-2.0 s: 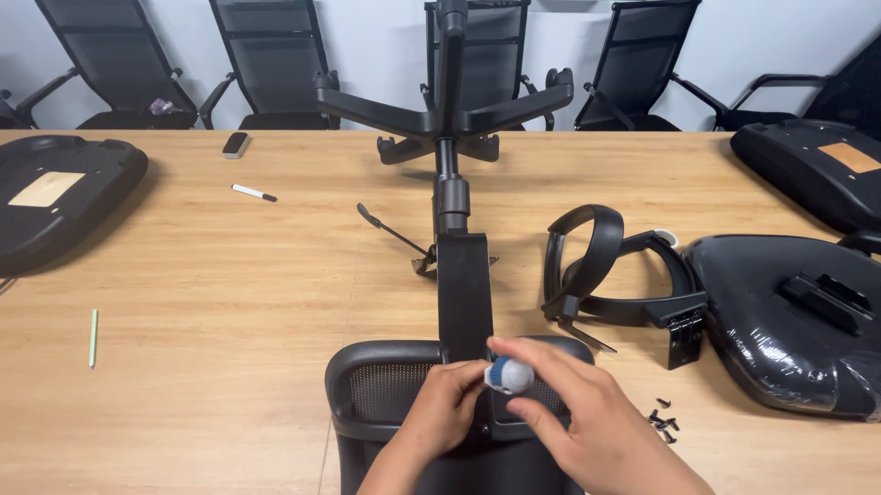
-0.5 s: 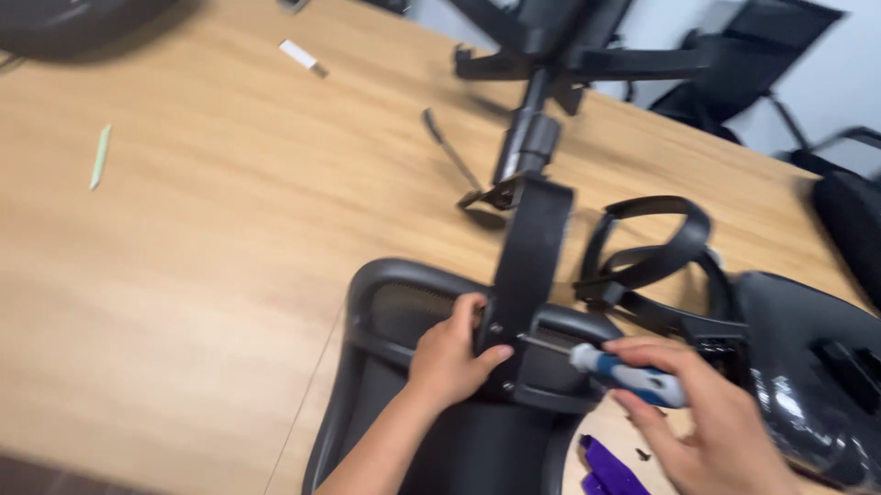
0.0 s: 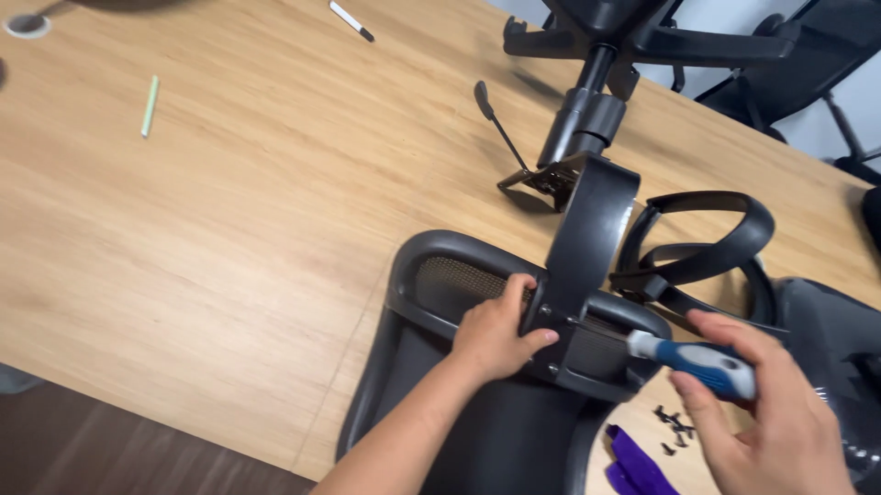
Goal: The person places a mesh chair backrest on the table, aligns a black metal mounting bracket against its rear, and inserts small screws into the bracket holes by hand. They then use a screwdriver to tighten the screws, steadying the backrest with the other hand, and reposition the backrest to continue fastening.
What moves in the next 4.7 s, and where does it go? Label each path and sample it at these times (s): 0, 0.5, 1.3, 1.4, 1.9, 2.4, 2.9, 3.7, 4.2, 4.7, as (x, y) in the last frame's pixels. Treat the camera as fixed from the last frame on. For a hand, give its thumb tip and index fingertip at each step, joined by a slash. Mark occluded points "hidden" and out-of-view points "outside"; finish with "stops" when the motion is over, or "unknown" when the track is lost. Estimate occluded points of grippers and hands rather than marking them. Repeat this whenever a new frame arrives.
blue and grey screwdriver: (668, 353) (660, 358) (678, 363) (672, 366) (678, 359) (676, 374) (677, 363) (660, 358) stops
right hand: (671, 376)/(707, 332) (652, 383)/(695, 343) (651, 387)/(688, 343) (649, 391)/(686, 343) (657, 375)/(704, 347) (659, 392)/(693, 359) (673, 389)/(694, 348) (642, 384)/(686, 349) (662, 388)/(684, 347) (657, 386)/(705, 352)

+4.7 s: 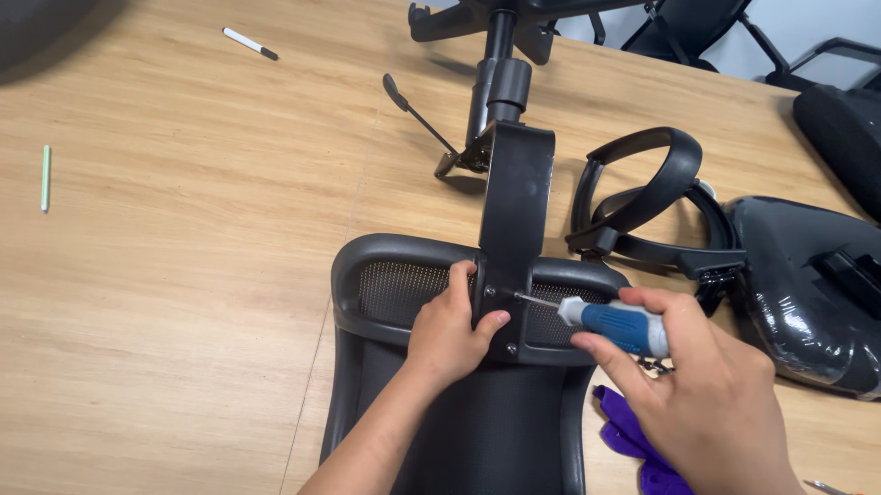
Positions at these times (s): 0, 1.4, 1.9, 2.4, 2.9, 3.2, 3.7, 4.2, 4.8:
blue and grey screwdriver: (595, 316) (564, 312) (555, 297) (548, 306) (535, 312) (539, 309) (551, 304) (554, 310) (556, 359)
left hand: (505, 314)/(471, 266) (507, 312)/(472, 265) (514, 314)/(495, 281) (501, 298)/(500, 291) (500, 297)/(492, 285) (498, 296)/(465, 269) (502, 308)/(470, 279) (500, 303)/(465, 277) (497, 309)/(469, 275)
right hand: (594, 345)/(634, 300) (565, 340)/(580, 293) (543, 301)/(598, 277) (545, 329)/(562, 301) (539, 345)/(541, 309) (534, 330)/(552, 288) (547, 312)/(590, 279) (556, 331)/(597, 285) (562, 375)/(591, 331)

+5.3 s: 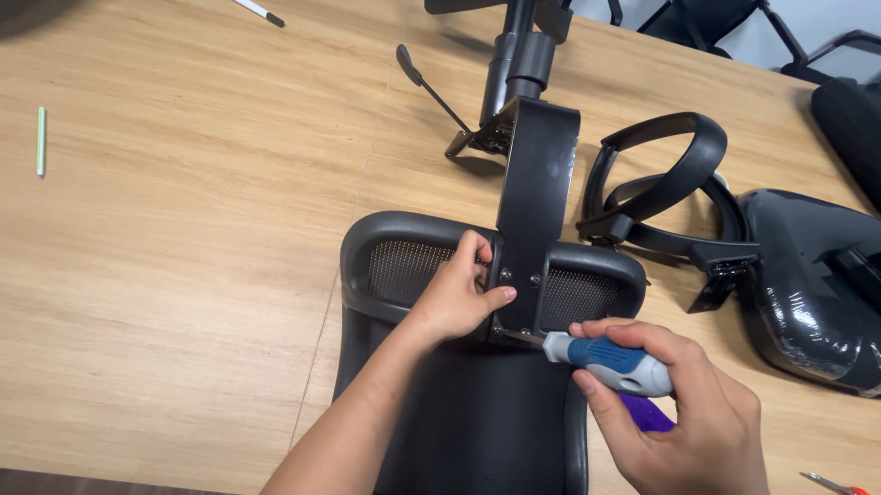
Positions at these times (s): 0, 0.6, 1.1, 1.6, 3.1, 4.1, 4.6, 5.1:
left hand: (512, 294)/(484, 260) (516, 293)/(480, 283) (519, 294)/(484, 304) (519, 293)/(485, 305) (513, 291)/(499, 305) stops
right hand: (582, 373)/(618, 332) (587, 401)/(578, 356) (599, 401)/(585, 351) (605, 398)/(595, 346) (578, 381)/(598, 340) (579, 383)/(587, 312) (567, 378)/(598, 282) (568, 381)/(573, 313)

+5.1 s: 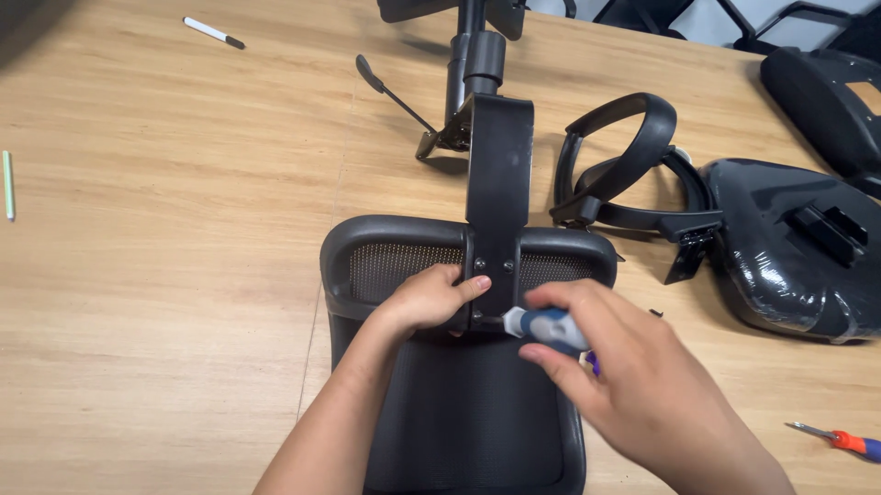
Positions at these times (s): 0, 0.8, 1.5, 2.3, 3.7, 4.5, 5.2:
blue and grey screwdriver: (534, 325) (528, 335) (536, 329) (552, 335) (586, 330) (572, 337) (573, 335)
left hand: (489, 279)/(480, 299) (491, 280)/(477, 299) (490, 281)/(477, 301) (490, 281)/(476, 299) (507, 321)/(476, 306) (475, 255)/(464, 267) (478, 261)/(463, 271)
right hand: (524, 356)/(524, 292) (522, 371)/(520, 320) (523, 364)/(544, 306) (527, 318)/(601, 327) (597, 347)/(605, 317) (566, 357)/(577, 286) (568, 367)/(580, 293)

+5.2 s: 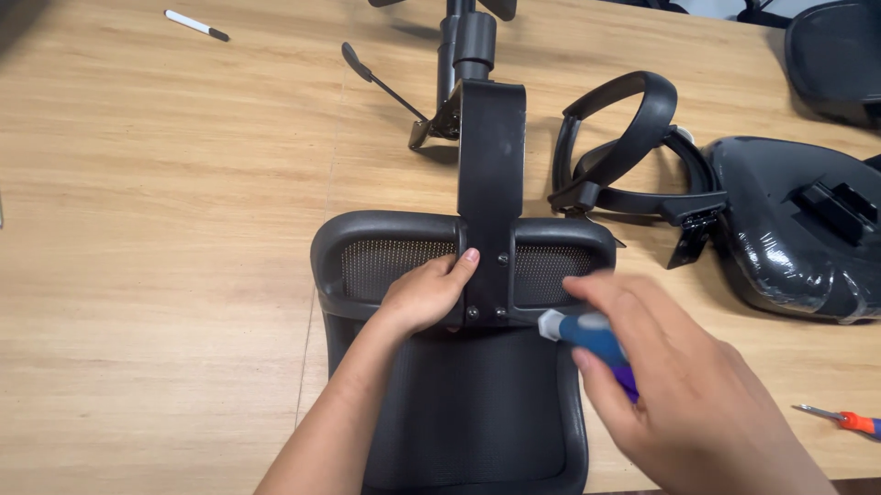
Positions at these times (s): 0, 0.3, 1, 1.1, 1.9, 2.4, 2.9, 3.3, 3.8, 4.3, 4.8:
blue and grey screwdriver: (573, 330) (576, 318) (583, 324) (591, 335) (576, 330) (576, 326) (573, 332) (569, 326) (570, 326) (577, 322) (568, 327)
right hand: (568, 364)/(579, 286) (590, 344)/(600, 264) (571, 342)/(597, 264) (589, 339)/(621, 287) (586, 366)/(571, 315) (566, 351)/(602, 300) (574, 370)/(582, 318) (554, 360)/(588, 307) (566, 354)/(581, 302) (554, 337)/(605, 298) (571, 341)/(613, 296)

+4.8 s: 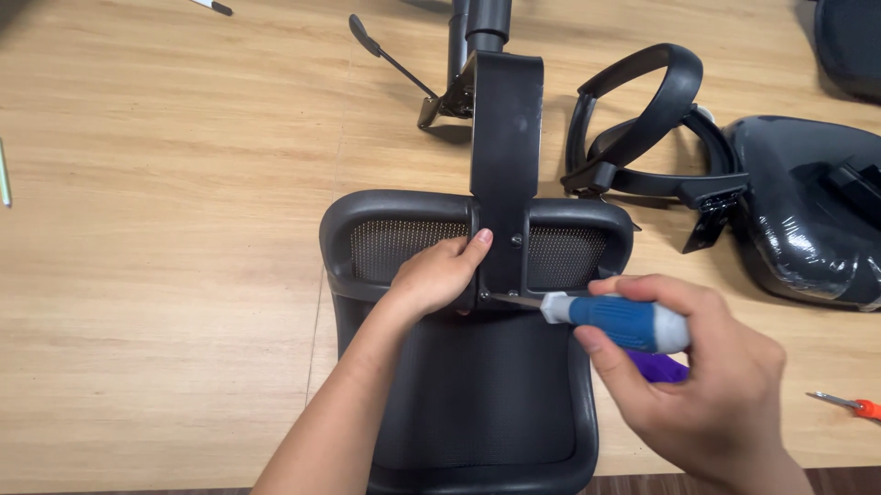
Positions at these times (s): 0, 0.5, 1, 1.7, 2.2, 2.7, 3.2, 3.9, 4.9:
blue and grey screwdriver: (589, 312) (568, 310) (561, 318) (558, 315) (568, 261) (562, 264) (552, 257) (552, 253) (601, 257)
left hand: (490, 232)/(478, 245) (490, 231)/(478, 247) (489, 231)/(480, 258) (487, 235)/(475, 256) (471, 227)/(473, 250) stops
right hand: (592, 327)/(640, 281) (561, 336)/(599, 288) (562, 345)/(588, 298) (549, 345)/(580, 295) (571, 286)/(605, 243) (569, 291)/(598, 247) (543, 291)/(576, 241) (542, 270)/(597, 225) (605, 274)/(643, 231)

